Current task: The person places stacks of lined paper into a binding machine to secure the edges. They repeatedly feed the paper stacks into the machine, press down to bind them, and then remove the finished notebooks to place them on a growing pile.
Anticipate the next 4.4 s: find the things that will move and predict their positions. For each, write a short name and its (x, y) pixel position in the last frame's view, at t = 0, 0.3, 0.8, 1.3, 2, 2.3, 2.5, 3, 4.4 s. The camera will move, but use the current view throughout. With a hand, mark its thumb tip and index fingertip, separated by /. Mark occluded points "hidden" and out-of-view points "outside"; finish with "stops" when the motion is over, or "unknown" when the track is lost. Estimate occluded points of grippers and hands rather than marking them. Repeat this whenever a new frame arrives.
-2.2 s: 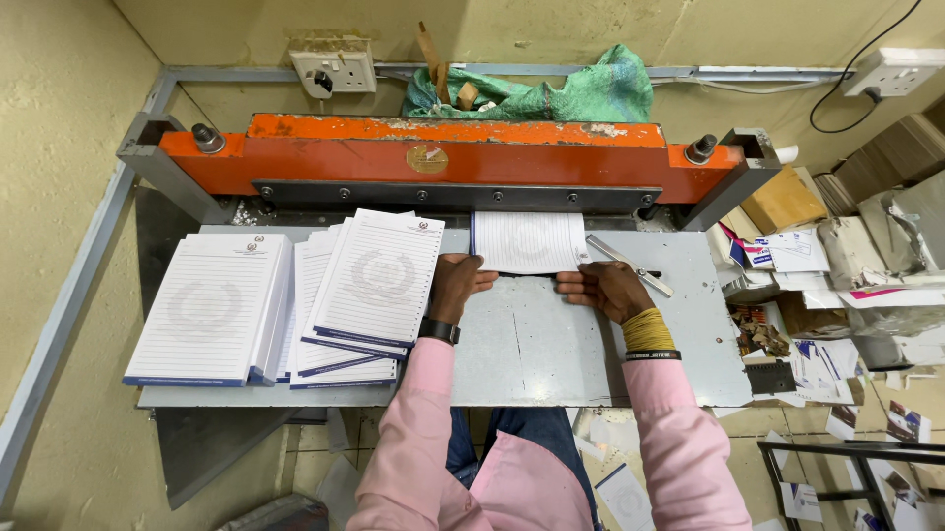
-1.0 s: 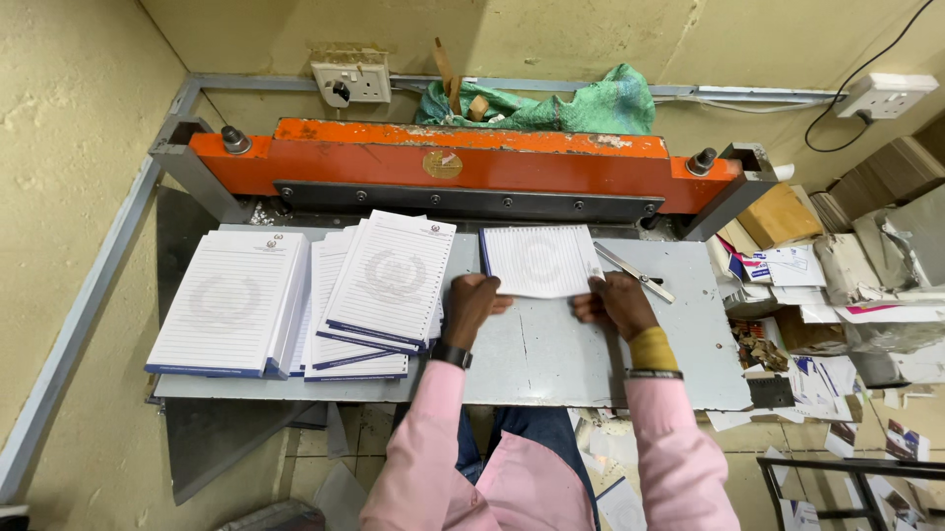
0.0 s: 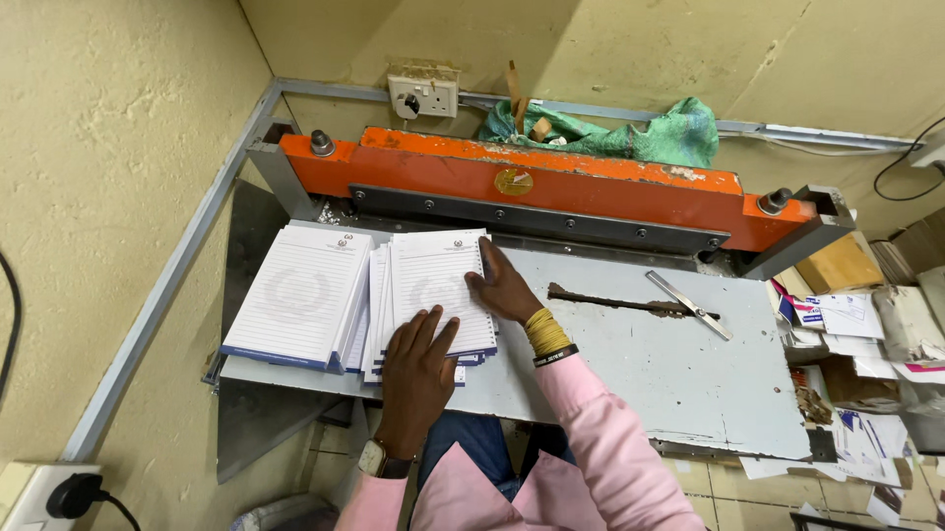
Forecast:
bundle of lined paper with blue edge: (301, 294) (305, 293) (304, 284) (537, 198) (600, 375) (608, 363) (611, 365) (611, 369) (587, 276)
left hand: (446, 357)/(455, 320) (447, 342)/(455, 309) (462, 365)/(455, 323) (500, 392)/(491, 403) (565, 352)/(561, 353) (578, 350)/(565, 337) (575, 351)/(564, 349) (571, 359)/(563, 362) (544, 284)/(540, 287)
right hand: (465, 272)/(482, 237) (321, 348)/(323, 304) (296, 340)/(305, 328) (608, 222)/(595, 227) (662, 357)/(649, 337) (674, 370)/(668, 354) (670, 373)/(662, 363) (649, 388)/(643, 384) (638, 307)/(628, 312)

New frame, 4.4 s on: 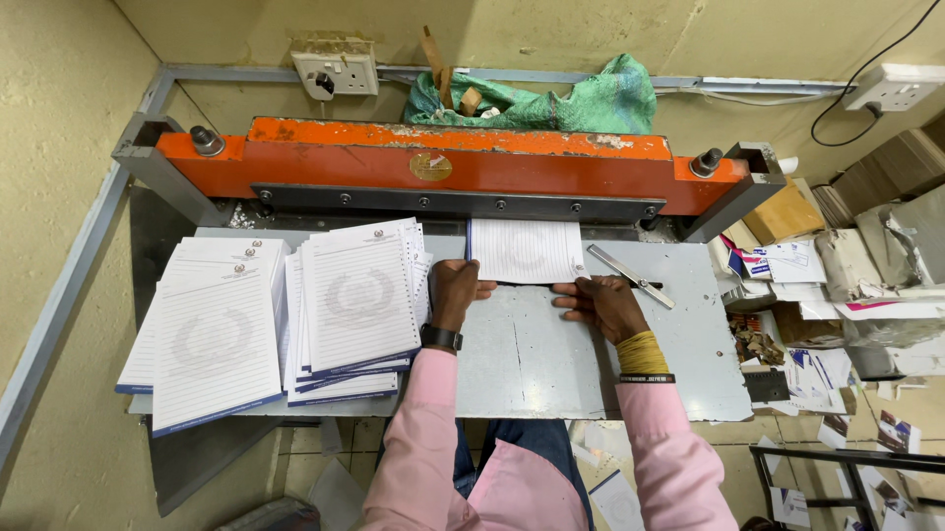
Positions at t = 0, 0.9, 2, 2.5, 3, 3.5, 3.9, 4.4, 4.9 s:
bundle of lined paper with blue edge: (524, 251) (531, 249) (540, 308) (376, 285) (388, 282) (386, 285) (386, 285) (382, 288) (379, 289)
bundle of lined paper with blue edge: (217, 342) (217, 342) (217, 342) (217, 342) (207, 311) (205, 310) (203, 310) (187, 324) (523, 212)
left hand: (475, 266)/(475, 268) (482, 262)/(480, 266) (492, 310)/(501, 312) (384, 346)/(396, 315) (404, 346)/(405, 313) (400, 347)/(403, 318) (399, 346)/(402, 316) (397, 347)/(397, 317) (444, 383)/(458, 373)
right hand: (576, 277)/(567, 284) (583, 277)/(571, 280) (601, 331)/(587, 328) (470, 362)/(459, 356) (219, 372)/(213, 350) (183, 383)/(203, 343) (180, 382)/(201, 349) (213, 348)/(209, 332) (531, 291)/(520, 270)

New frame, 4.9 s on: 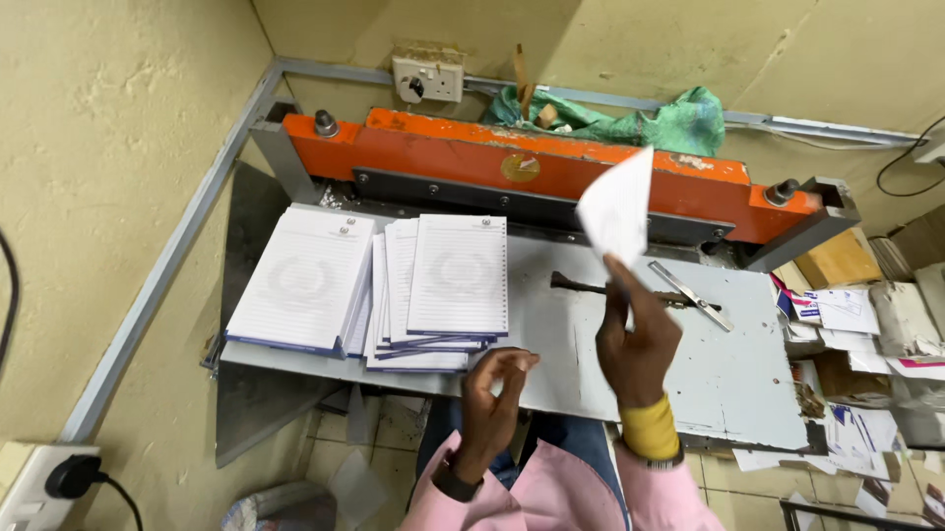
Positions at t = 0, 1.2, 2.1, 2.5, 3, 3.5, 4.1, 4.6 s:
bundle of lined paper with blue edge: (619, 211) (627, 347) (631, 362) (625, 358) (612, 294) (593, 265) stops
left hand: (523, 362)/(532, 357) (591, 330)/(582, 325) (595, 350)/(585, 343) (586, 345)/(580, 348) (550, 309)/(559, 314) (541, 274)/(539, 277) (538, 270)/(540, 273) (543, 263)/(544, 267)
right hand: (617, 285)/(611, 264) (664, 366)/(665, 354) (679, 372)/(668, 361) (654, 381)/(650, 374) (645, 298)/(643, 299) (639, 291)/(636, 303) (640, 295)/(638, 304) (641, 288)/(633, 295)

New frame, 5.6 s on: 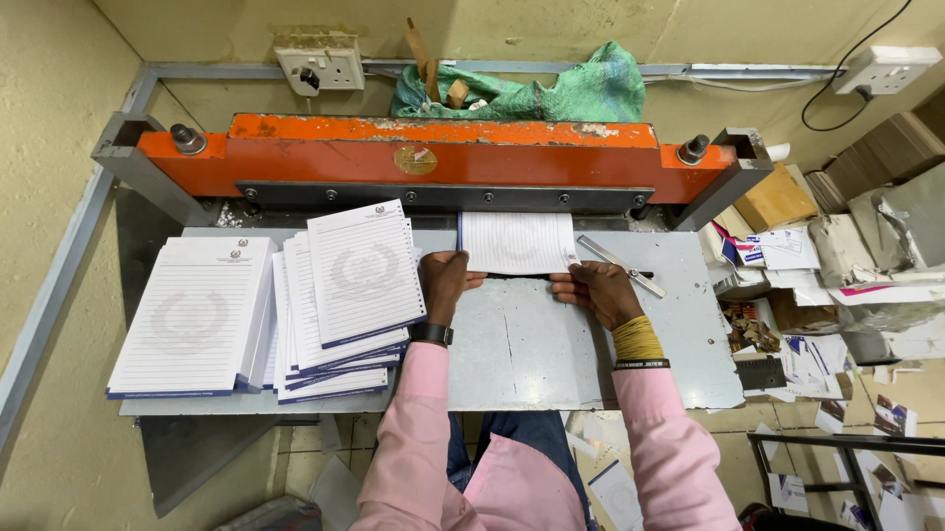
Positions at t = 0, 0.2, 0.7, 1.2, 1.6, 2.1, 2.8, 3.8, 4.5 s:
bundle of lined paper with blue edge: (517, 242) (520, 243) (521, 244) (522, 246) (534, 263) (352, 242) (343, 306) (333, 314) (336, 309)
bundle of lined paper with blue edge: (193, 317) (193, 317) (193, 317) (193, 317) (193, 317) (193, 317) (193, 317) (257, 204) (531, 367)
left hand: (465, 253)/(468, 256) (468, 254)/(472, 258) (469, 253)/(472, 258) (468, 257)/(473, 260) (480, 298)/(489, 302) (338, 330)/(355, 297) (337, 377)/(339, 336) (356, 379)/(341, 335) (479, 359)/(488, 346)
right hand: (570, 264)/(561, 270) (574, 264)/(565, 270) (574, 265)/(566, 271) (573, 260)/(566, 268) (591, 290)/(586, 294) (513, 313)/(503, 315) (397, 341)/(401, 299) (333, 211)/(321, 214) (569, 351)/(608, 312)

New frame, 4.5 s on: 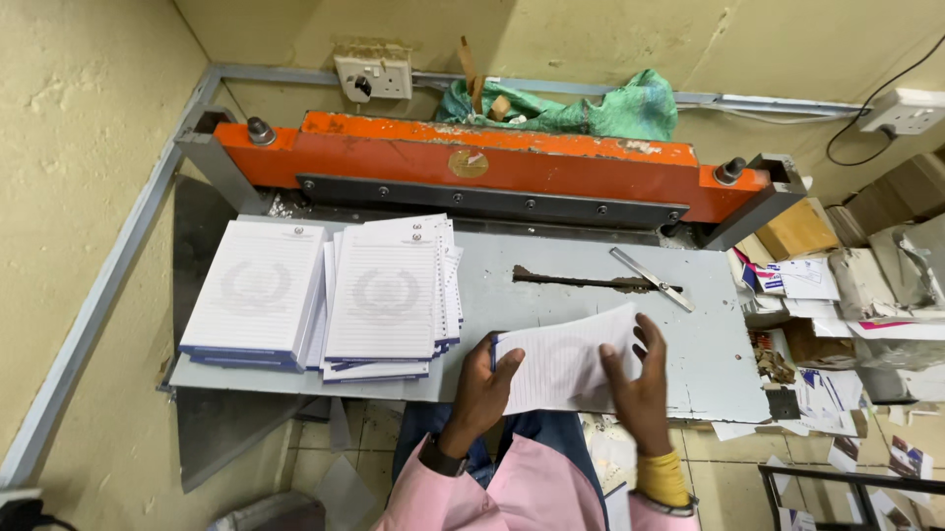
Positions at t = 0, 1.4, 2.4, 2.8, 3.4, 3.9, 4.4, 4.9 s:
bundle of lined paper with blue edge: (567, 361) (577, 341) (557, 259) stops
left hand: (521, 347)/(526, 339) (530, 335)/(532, 333) (509, 268)/(509, 274) (508, 256)/(506, 262) (508, 257)/(504, 262) (512, 260)/(508, 265) stops
right hand: (607, 348)/(643, 315) (613, 355)/(608, 354) (599, 276)/(592, 283) stops

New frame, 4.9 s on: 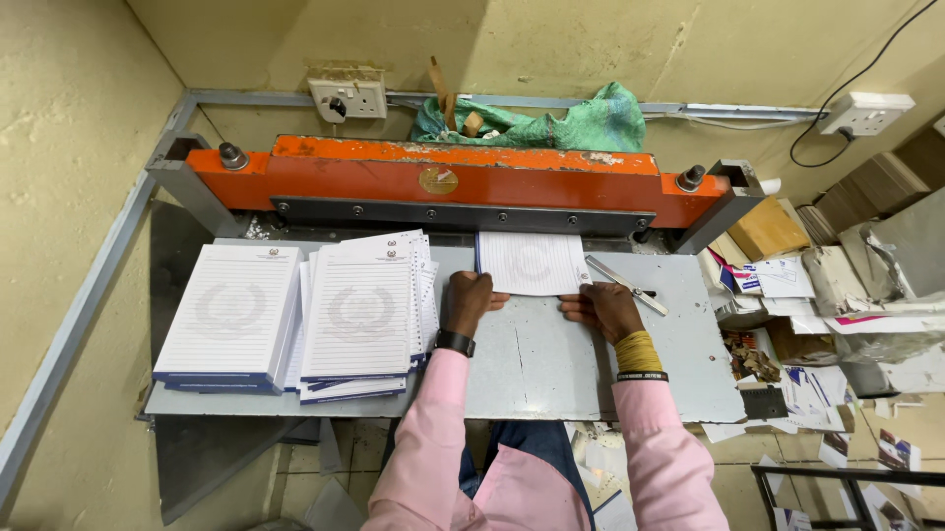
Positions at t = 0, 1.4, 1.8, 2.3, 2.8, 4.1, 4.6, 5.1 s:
bundle of lined paper with blue edge: (533, 263) (338, 306) (335, 292) (352, 303) (352, 308) (263, 306) (348, 309) (344, 310)
left hand: (487, 277)/(487, 281) (339, 375)/(365, 318) (376, 371)/(363, 305) (367, 371)/(373, 317) (382, 375)/(375, 322) (192, 361)/(208, 368) (381, 367)/(379, 345) (381, 371)/(383, 329)
right hand: (579, 285)/(571, 289) (466, 353)/(456, 360) (377, 367)/(376, 359) (424, 329)/(392, 337) (440, 341)/(436, 359) (407, 372)/(403, 346) (441, 364)/(419, 348) (444, 369)/(432, 371)

